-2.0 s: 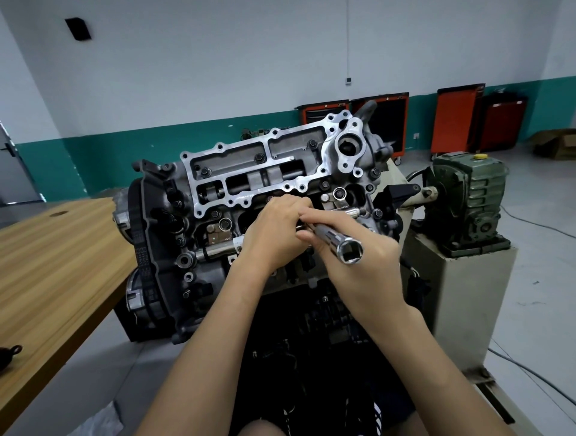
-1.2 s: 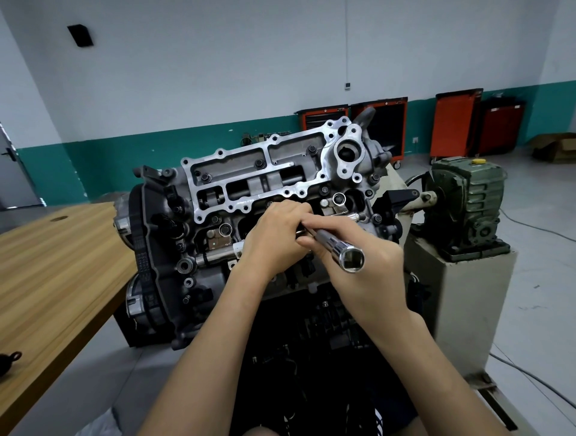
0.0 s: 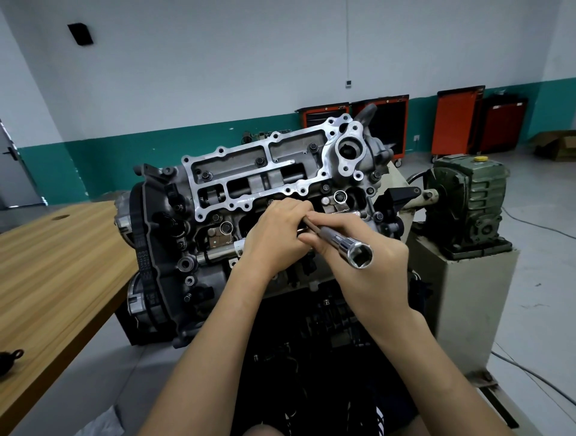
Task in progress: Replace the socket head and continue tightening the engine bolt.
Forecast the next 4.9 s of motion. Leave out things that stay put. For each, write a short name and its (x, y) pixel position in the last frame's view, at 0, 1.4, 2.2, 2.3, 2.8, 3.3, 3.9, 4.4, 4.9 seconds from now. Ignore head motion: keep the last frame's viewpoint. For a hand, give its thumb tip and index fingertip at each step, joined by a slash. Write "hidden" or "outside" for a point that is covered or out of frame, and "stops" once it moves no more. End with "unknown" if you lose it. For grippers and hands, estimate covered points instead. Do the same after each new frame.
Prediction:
right hand: (311, 235)/(317, 217) (315, 235)/(311, 213) (310, 239)/(309, 218) (308, 234)/(316, 217) (307, 237)/(310, 217) (310, 241)/(305, 220) (311, 232)/(324, 217) (309, 233)/(308, 214) (311, 240)/(305, 219)

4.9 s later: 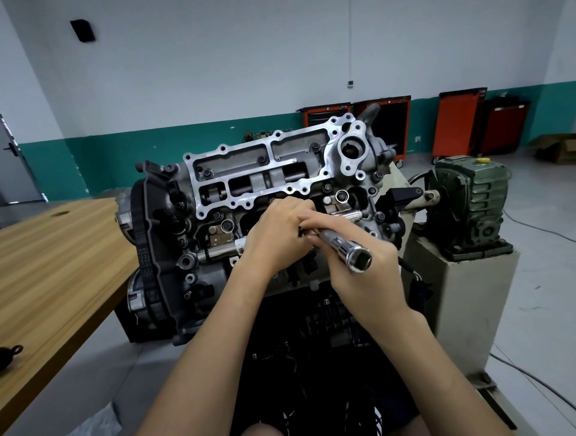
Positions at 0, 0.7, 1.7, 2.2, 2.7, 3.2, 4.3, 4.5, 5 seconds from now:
chrome socket extension with long bit: (339, 245) (339, 244) (338, 245) (340, 246) (344, 235) (346, 237) (343, 240) (343, 244) (347, 232)
right hand: (313, 238)/(307, 218) (313, 239)/(309, 215) (310, 235)/(318, 217) (308, 239)/(309, 217) (314, 234)/(316, 213) (312, 231)/(324, 215) (313, 232)/(320, 216) (314, 238)/(311, 218) (313, 232)/(318, 216)

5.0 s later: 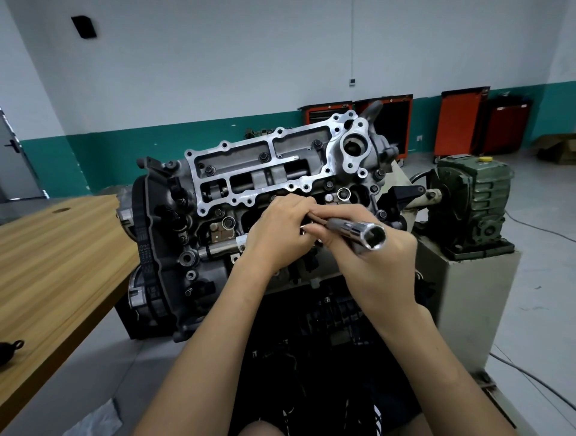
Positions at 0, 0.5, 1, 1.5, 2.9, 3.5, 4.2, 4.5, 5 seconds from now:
chrome socket extension with long bit: (348, 229) (345, 236) (340, 241) (350, 234) (346, 233) (347, 234) (346, 237) (344, 237) (339, 241)

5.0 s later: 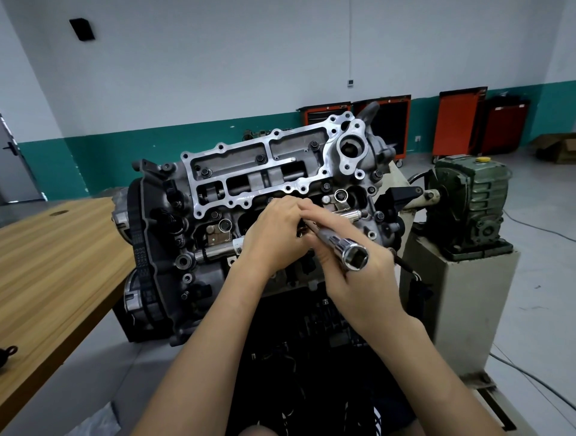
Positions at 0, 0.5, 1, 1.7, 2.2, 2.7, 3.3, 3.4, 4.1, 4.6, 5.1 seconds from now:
chrome socket extension with long bit: (337, 243) (341, 238) (343, 240) (341, 239) (343, 238) (345, 237) (343, 232) (344, 236) (343, 232) (348, 234) (339, 238)
right hand: (311, 237)/(310, 214) (313, 234)/(314, 214) (310, 234)/(322, 215) (312, 233)/(316, 213) (310, 233)/(322, 215) (313, 230)/(317, 213) (314, 230)/(320, 213) (314, 230)/(319, 210) (320, 229)/(325, 211) (319, 233)/(317, 212) (320, 235)/(318, 214)

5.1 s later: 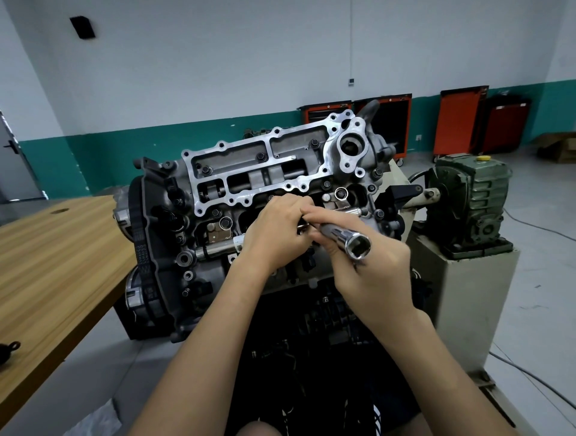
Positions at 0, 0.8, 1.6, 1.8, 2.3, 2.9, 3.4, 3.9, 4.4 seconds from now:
right hand: (320, 233)/(318, 211) (317, 231)/(316, 211) (315, 233)/(316, 212) (308, 237)/(313, 214) (314, 238)/(309, 213) (312, 233)/(319, 214) (313, 230)/(314, 211) (316, 235)/(311, 212) (315, 229)/(319, 211)

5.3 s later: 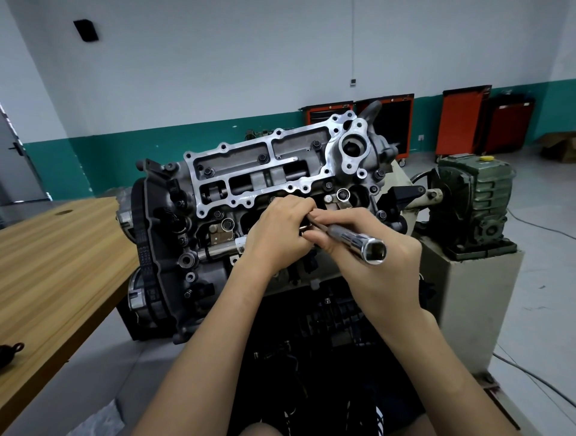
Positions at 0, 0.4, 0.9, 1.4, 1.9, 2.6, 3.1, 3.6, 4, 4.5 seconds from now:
chrome socket extension with long bit: (348, 238) (342, 235) (348, 233) (342, 236) (343, 236) (341, 242) (343, 242) (333, 247) (332, 245) (339, 246)
right hand: (314, 230)/(321, 213) (312, 229)/(319, 212) (322, 233)/(320, 210) (318, 234)/(315, 214) (314, 232)/(321, 214) (314, 236)/(315, 214) (309, 236)/(317, 214) (307, 242)/(308, 216) (309, 238)/(307, 216) (314, 238)/(313, 216)

